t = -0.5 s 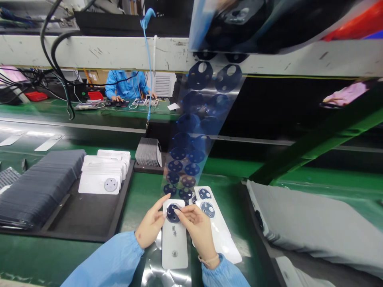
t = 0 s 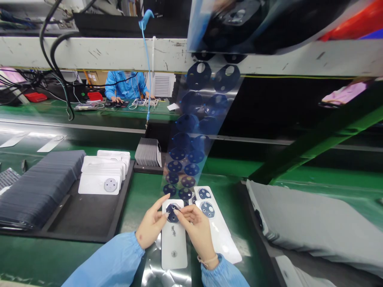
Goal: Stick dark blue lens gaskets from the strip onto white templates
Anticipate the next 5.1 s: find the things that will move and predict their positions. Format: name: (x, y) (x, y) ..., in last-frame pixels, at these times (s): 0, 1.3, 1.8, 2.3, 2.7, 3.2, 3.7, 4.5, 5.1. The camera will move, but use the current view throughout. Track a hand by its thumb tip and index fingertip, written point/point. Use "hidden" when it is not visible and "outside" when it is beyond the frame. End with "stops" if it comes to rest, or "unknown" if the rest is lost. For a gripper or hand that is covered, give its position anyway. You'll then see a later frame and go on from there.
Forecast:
white phone-back template: (174, 234) (172, 233) (174, 237) (178, 241) (180, 241) (172, 237) (175, 233) (214, 226) (216, 229)
dark blue lens gasket: (173, 213) (168, 210) (171, 214) (175, 216) (177, 217) (173, 212) (169, 209) (208, 205) hidden
left hand: (172, 212)/(170, 195) (171, 210)/(162, 198) (167, 206)/(167, 200) (176, 217)/(172, 202) (179, 224)/(176, 204) (171, 213)/(168, 195) (170, 208)/(163, 198) (125, 186)/(123, 178) (113, 191)/(105, 182)
right hand: (175, 210)/(180, 213) (173, 214)/(177, 198) (169, 217)/(178, 202) (179, 207)/(178, 206) (178, 208)/(176, 211) (178, 209)/(173, 203) (169, 220)/(181, 194) (201, 202)/(215, 189) (192, 204)/(201, 191)

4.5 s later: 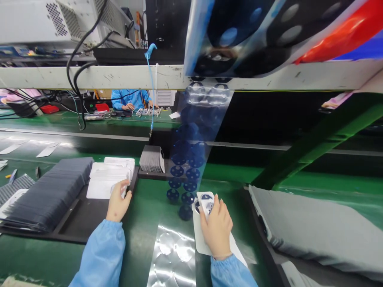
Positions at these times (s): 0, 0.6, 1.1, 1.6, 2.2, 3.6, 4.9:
white phone-back template: (105, 189) (104, 192) (101, 194) (112, 198) (149, 231) (156, 239) (171, 233)
dark blue lens gasket: hidden hidden hidden hidden hidden (186, 206) (174, 214)
left hand: (131, 190)/(129, 183) (119, 196)/(112, 187) (120, 194)/(111, 183) (115, 186)/(114, 181) (157, 200)/(156, 199) (167, 207)/(168, 200) (167, 207)/(166, 203)
right hand: (204, 206)/(217, 194) (195, 208)/(204, 196) (194, 209)/(202, 198) (183, 214)/(190, 196) (184, 215)/(183, 210) (184, 219)/(176, 212) (181, 213)/(183, 216)

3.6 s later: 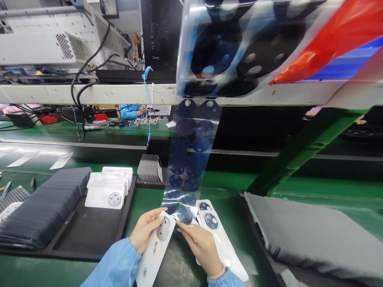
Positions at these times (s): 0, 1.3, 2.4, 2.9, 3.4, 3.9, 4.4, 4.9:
white phone-back template: (155, 250) (170, 243) (175, 241) (176, 242) (176, 242) (175, 242) (174, 237) (176, 239)
dark blue lens gasket: (184, 215) (173, 224) stops
left hand: (165, 216)/(167, 210) (165, 217)/(164, 212) (167, 217)/(166, 209) (167, 216)/(166, 209) (168, 217)/(167, 210) (173, 225)/(166, 211) (170, 221)/(162, 209) (171, 221)/(164, 209)
right hand: (183, 229)/(175, 222) (180, 223)/(182, 226) (179, 224)/(182, 229) (179, 224)/(181, 229) (179, 223)/(182, 229) (179, 222)/(180, 228) (184, 225)/(184, 219) (176, 226)/(177, 226)

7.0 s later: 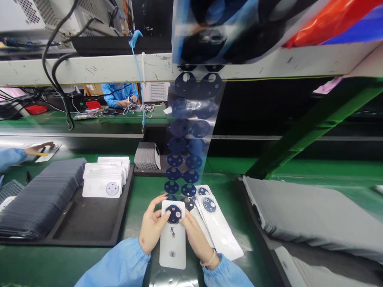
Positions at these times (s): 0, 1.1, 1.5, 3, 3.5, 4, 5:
white phone-back template: (173, 234) (170, 233) (217, 223) (208, 223) (217, 203) (221, 225) (221, 225)
white phone-back template: (102, 187) (102, 187) (102, 187) (122, 190) (144, 198) (167, 206) (174, 225)
dark blue lens gasket: (174, 214) (171, 213) (212, 200) (203, 197) (206, 202) (209, 207) (209, 207)
clear film strip of gaskets: (189, 139) (189, 139) (189, 139) (189, 139) (189, 139) (194, 161) (186, 154)
left hand: (171, 211)/(166, 199) (168, 209)/(163, 200) (123, 185)/(123, 180) (120, 191)/(121, 187) unknown
right hand: (177, 214)/(170, 204) (174, 212)/(168, 207) (213, 197)/(210, 199) (210, 195)/(207, 186) (201, 188)/(207, 176) (187, 215)/(193, 190) (184, 211)/(185, 200)

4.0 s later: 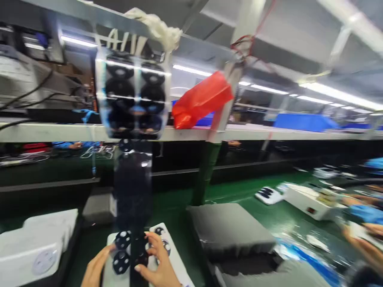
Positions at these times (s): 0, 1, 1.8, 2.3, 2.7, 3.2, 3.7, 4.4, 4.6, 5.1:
white phone-back template: (118, 267) outside outside (120, 278) (112, 273) outside (125, 285) (128, 283) stops
dark blue lens gasket: hidden hidden hidden hidden (127, 274) (132, 256) (126, 260) stops
clear film strip of gaskets: (132, 206) (127, 201) (128, 195) (126, 190) (128, 185) stops
left hand: (107, 252)/(117, 250) (119, 258)/(130, 260) (117, 254)/(126, 254) (119, 260)/(127, 260) (104, 252)/(111, 252) (84, 253)/(82, 247) (118, 260)/(115, 246) (120, 263)/(118, 246) stops
right hand: (139, 270)/(145, 236) (136, 265)/(137, 251) (128, 265)/(125, 243) (128, 257)/(120, 255) (117, 282)/(116, 281) (134, 250)/(135, 248) (128, 256)/(132, 255) stops

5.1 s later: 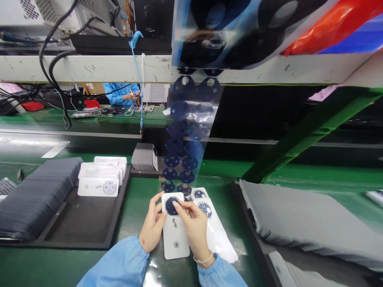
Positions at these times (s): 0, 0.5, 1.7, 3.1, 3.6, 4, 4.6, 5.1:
white phone-back template: (175, 226) (175, 226) (173, 228) (172, 228) (174, 230) (176, 229) (177, 233) (173, 235)
left hand: (168, 209)/(163, 193) (168, 209)/(163, 193) (169, 209)/(162, 196) (165, 206)/(161, 194) (167, 208)/(163, 200) (170, 210)/(166, 201) (171, 210)/(167, 200) (167, 207)/(164, 197)

